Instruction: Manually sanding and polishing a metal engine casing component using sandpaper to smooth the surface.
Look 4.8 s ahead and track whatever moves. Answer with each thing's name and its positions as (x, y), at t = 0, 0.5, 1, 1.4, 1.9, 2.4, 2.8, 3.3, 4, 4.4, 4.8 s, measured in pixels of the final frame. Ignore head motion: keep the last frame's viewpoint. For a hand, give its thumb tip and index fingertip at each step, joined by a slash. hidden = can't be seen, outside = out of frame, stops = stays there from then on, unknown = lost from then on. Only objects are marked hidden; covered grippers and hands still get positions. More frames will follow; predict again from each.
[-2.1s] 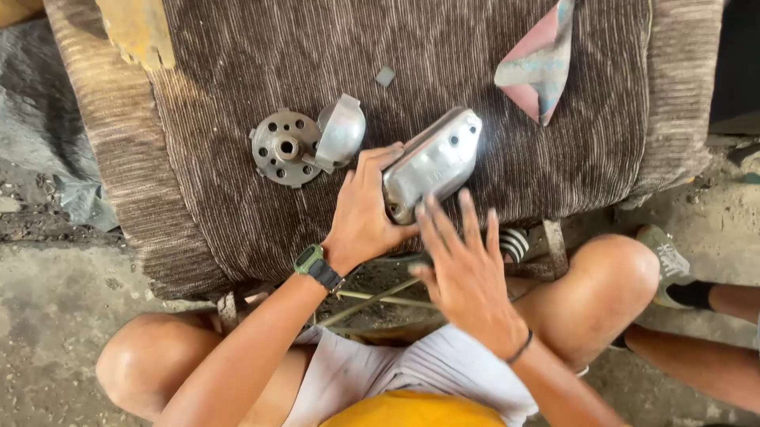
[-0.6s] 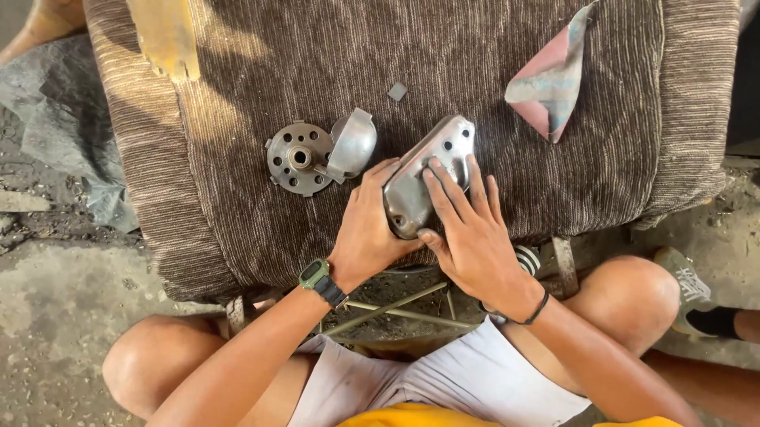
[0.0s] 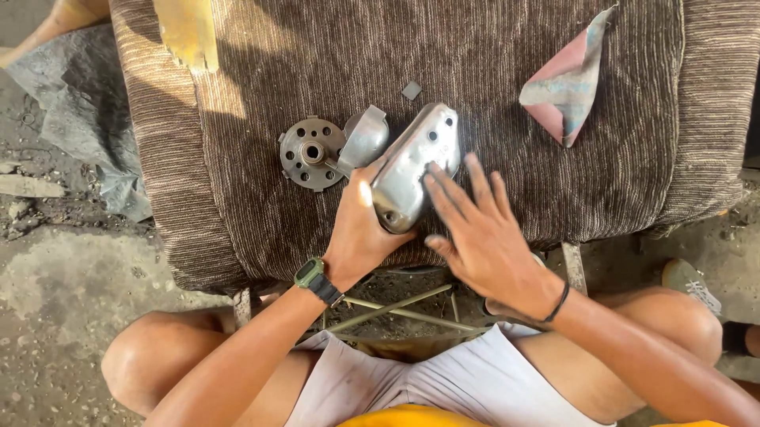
oblong shiny metal engine cover: (417, 167) (423, 179) (420, 188) (415, 181) (415, 189) (417, 193) stops
left hand: (423, 227)/(387, 161) (417, 216)/(401, 159) (406, 238)/(377, 169) (401, 223)/(391, 176) (414, 245)/(386, 167) (418, 243)/(390, 177) (422, 245)/(389, 179) (422, 243)/(390, 176) (418, 248)/(392, 179) (424, 247)/(392, 178) (427, 248)/(393, 179)
right hand: (424, 238)/(426, 178) (424, 252)/(424, 187) (426, 238)/(433, 178) (409, 236)/(415, 180) (410, 263)/(407, 205) (409, 278)/(407, 218) (431, 259)/(435, 194) (426, 261)/(429, 197) (409, 283)/(412, 225) (423, 265)/(427, 196) (423, 263)/(422, 196)

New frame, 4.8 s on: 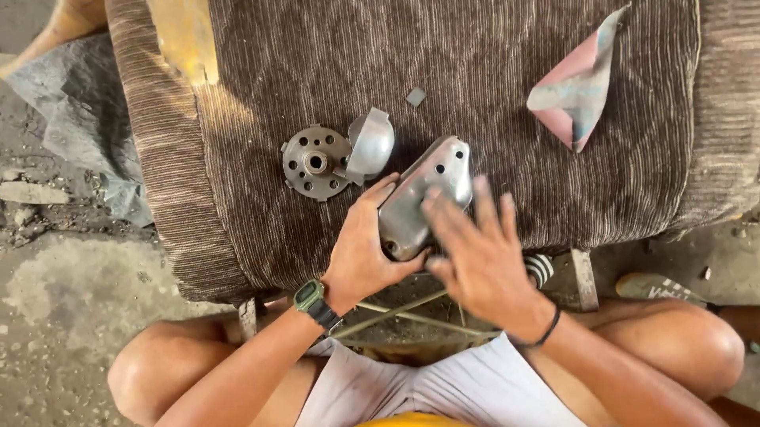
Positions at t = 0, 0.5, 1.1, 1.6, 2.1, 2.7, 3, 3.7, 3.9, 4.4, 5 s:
right hand: (428, 270)/(426, 200) (425, 263)/(421, 187) (408, 284)/(401, 205) (402, 283)/(397, 209) (401, 282)/(393, 205) (408, 256)/(410, 181) (416, 244)/(420, 173) (416, 238)/(420, 173) (406, 265)/(399, 201) (406, 264)/(400, 202) (413, 228)/(414, 162)

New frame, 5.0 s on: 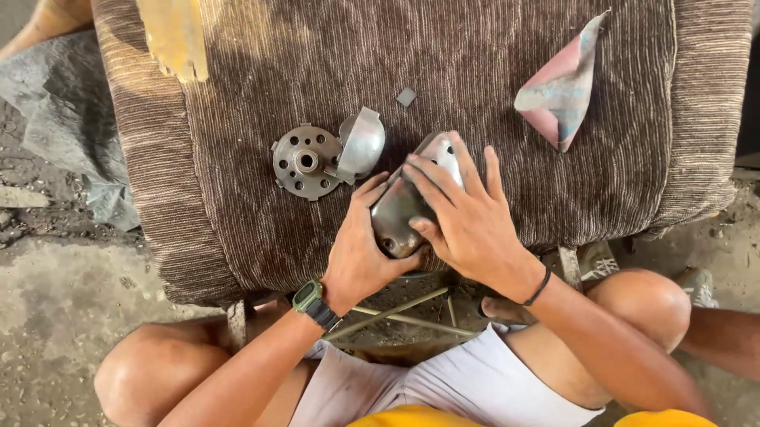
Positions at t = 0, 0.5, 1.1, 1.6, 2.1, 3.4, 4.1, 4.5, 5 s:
right hand: (409, 225)/(409, 161) (408, 215)/(414, 155) (416, 203)/(424, 147) (407, 229)/(408, 166) (405, 249)/(403, 180) (425, 266)/(428, 200) (463, 225)/(453, 172) (470, 206)/(448, 165) (464, 195)/(448, 161)

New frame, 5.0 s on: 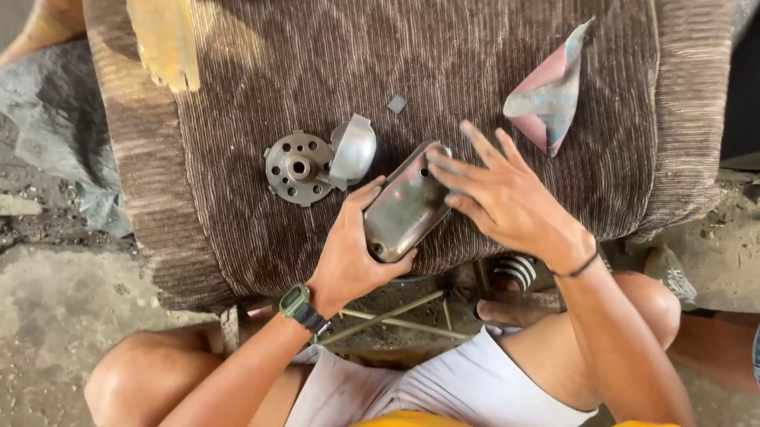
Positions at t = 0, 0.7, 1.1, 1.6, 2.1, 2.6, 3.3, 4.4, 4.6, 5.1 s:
right hand: (450, 200)/(434, 167) (445, 190)/(433, 156) (434, 200)/(421, 163) (414, 193)/(413, 156) (422, 188)/(427, 154) (417, 208)/(418, 169) (409, 232)/(408, 181) (418, 247)/(434, 183) (421, 238)/(441, 176) (418, 237)/(436, 179)

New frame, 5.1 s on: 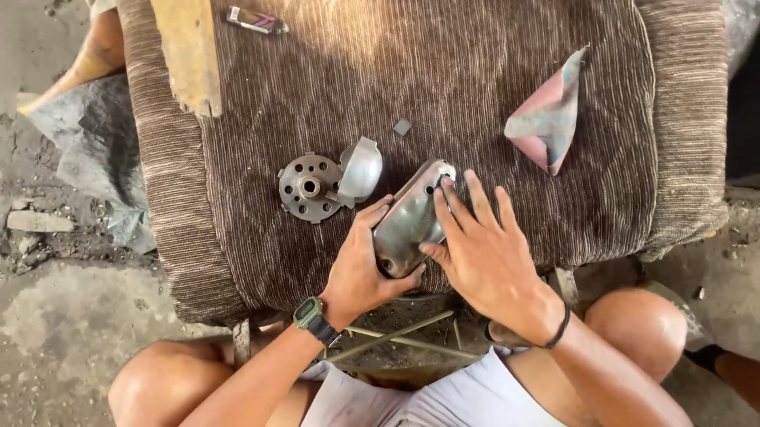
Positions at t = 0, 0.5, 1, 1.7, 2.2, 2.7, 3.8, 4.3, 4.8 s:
right hand: (423, 247)/(440, 193) (416, 264)/(427, 207) (408, 267)/(409, 207) (416, 254)/(410, 198) (410, 261)/(411, 198) (419, 258)/(434, 198) (404, 272)/(413, 209) (396, 275)/(395, 211) (398, 286)/(397, 223)

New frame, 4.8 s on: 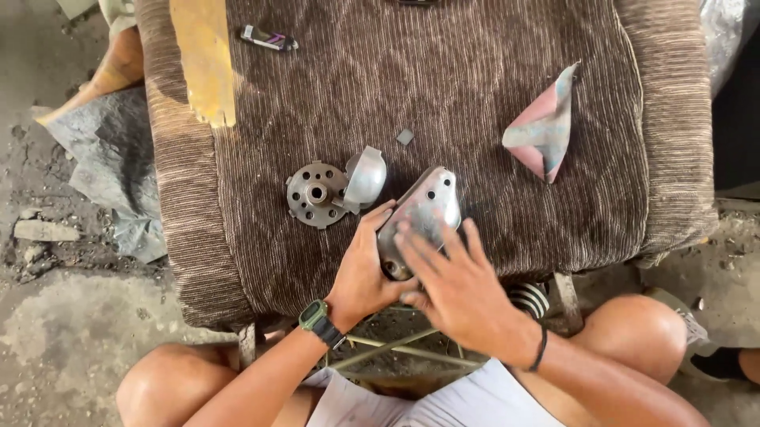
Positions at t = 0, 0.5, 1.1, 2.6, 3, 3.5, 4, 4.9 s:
right hand: (400, 295)/(399, 235) (403, 298)/(403, 236) (416, 262)/(416, 202) (412, 268)/(413, 207) (410, 270)/(411, 213) (413, 269)/(409, 211) (414, 266)/(416, 206) (396, 297)/(395, 236)

